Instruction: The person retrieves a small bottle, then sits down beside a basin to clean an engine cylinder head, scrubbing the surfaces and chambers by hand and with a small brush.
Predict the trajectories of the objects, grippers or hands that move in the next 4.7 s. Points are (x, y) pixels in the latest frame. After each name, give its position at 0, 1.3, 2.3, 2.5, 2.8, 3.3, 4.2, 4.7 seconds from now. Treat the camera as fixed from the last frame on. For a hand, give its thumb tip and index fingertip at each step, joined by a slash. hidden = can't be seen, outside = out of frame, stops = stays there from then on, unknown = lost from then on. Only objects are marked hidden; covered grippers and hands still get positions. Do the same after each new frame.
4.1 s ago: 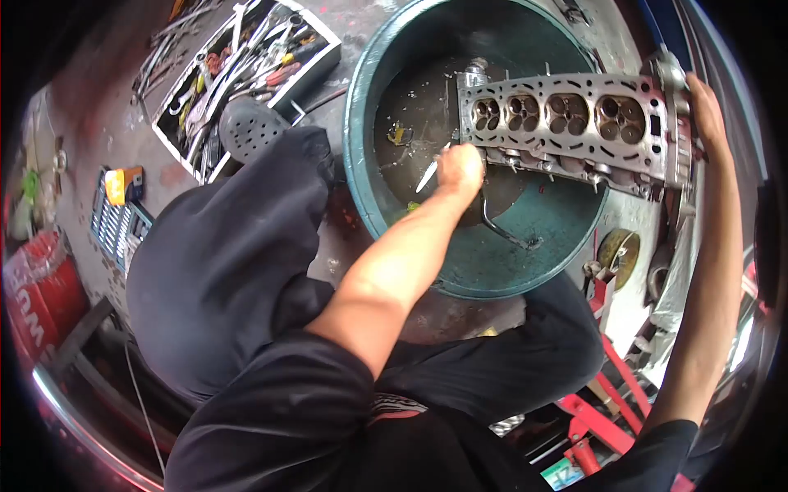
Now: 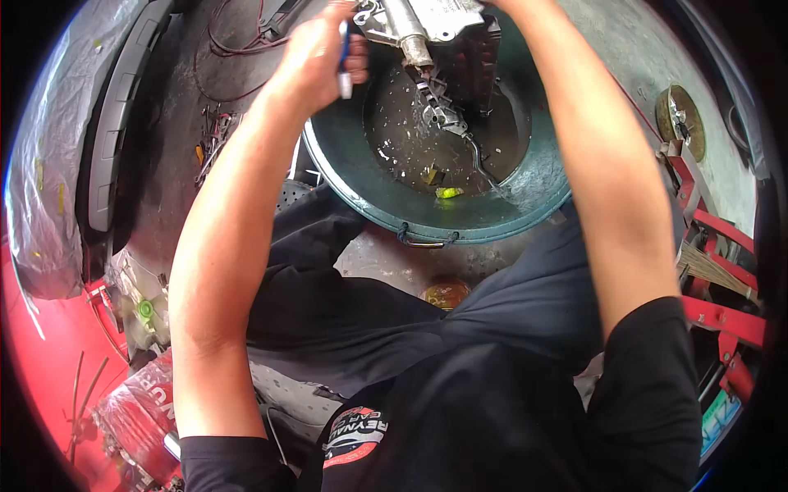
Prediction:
metal engine cylinder head: (446, 43) (449, 34) (412, 36) (410, 36) (414, 36) (418, 31) (447, 31) (443, 21)
small blue and white brush: (345, 59) (359, 54) (353, 71) (351, 76) (352, 75) (357, 73) (363, 71) hidden
left hand: (347, 2)/(361, 25) outside/(381, 1) outside/(369, 8) outside/(369, 8) outside/(369, 7) outside outside/(381, 8) outside/(382, 26)
right hand: outside (446, 123)/(447, 129) (449, 105)/(448, 109) (450, 106)/(452, 114) (448, 105)/(448, 113) (446, 101)/(446, 103) (442, 107)/(441, 106) (439, 111)/(441, 109)

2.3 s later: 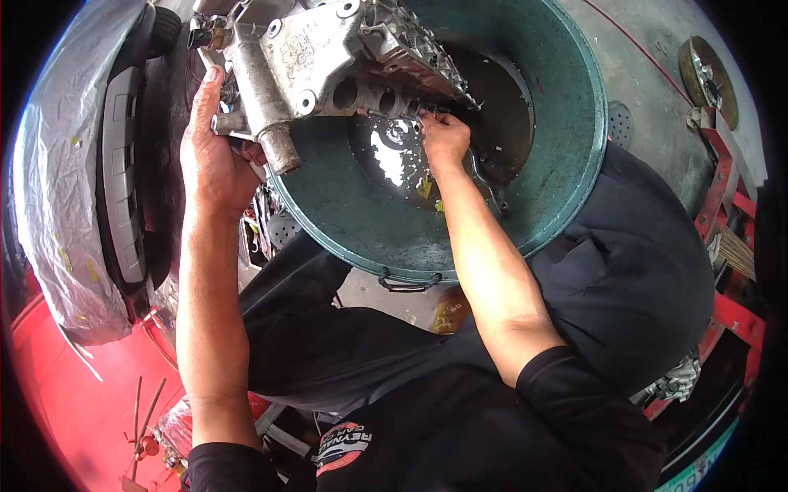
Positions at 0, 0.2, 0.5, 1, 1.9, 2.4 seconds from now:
metal engine cylinder head: (339, 61) (338, 61) (340, 61) (339, 56) (366, 48) (355, 39)
left hand: (209, 79)/(250, 76) (211, 82)/(250, 76) (214, 82)/(250, 75) (214, 82)/(242, 70) (220, 75)/(251, 81) (221, 73)/(268, 95)
right hand: (424, 114)/(426, 117) (427, 113)/(433, 121) (423, 114)/(426, 122) (417, 112)/(419, 113) (412, 123)/(413, 120) (411, 125)/(414, 123)

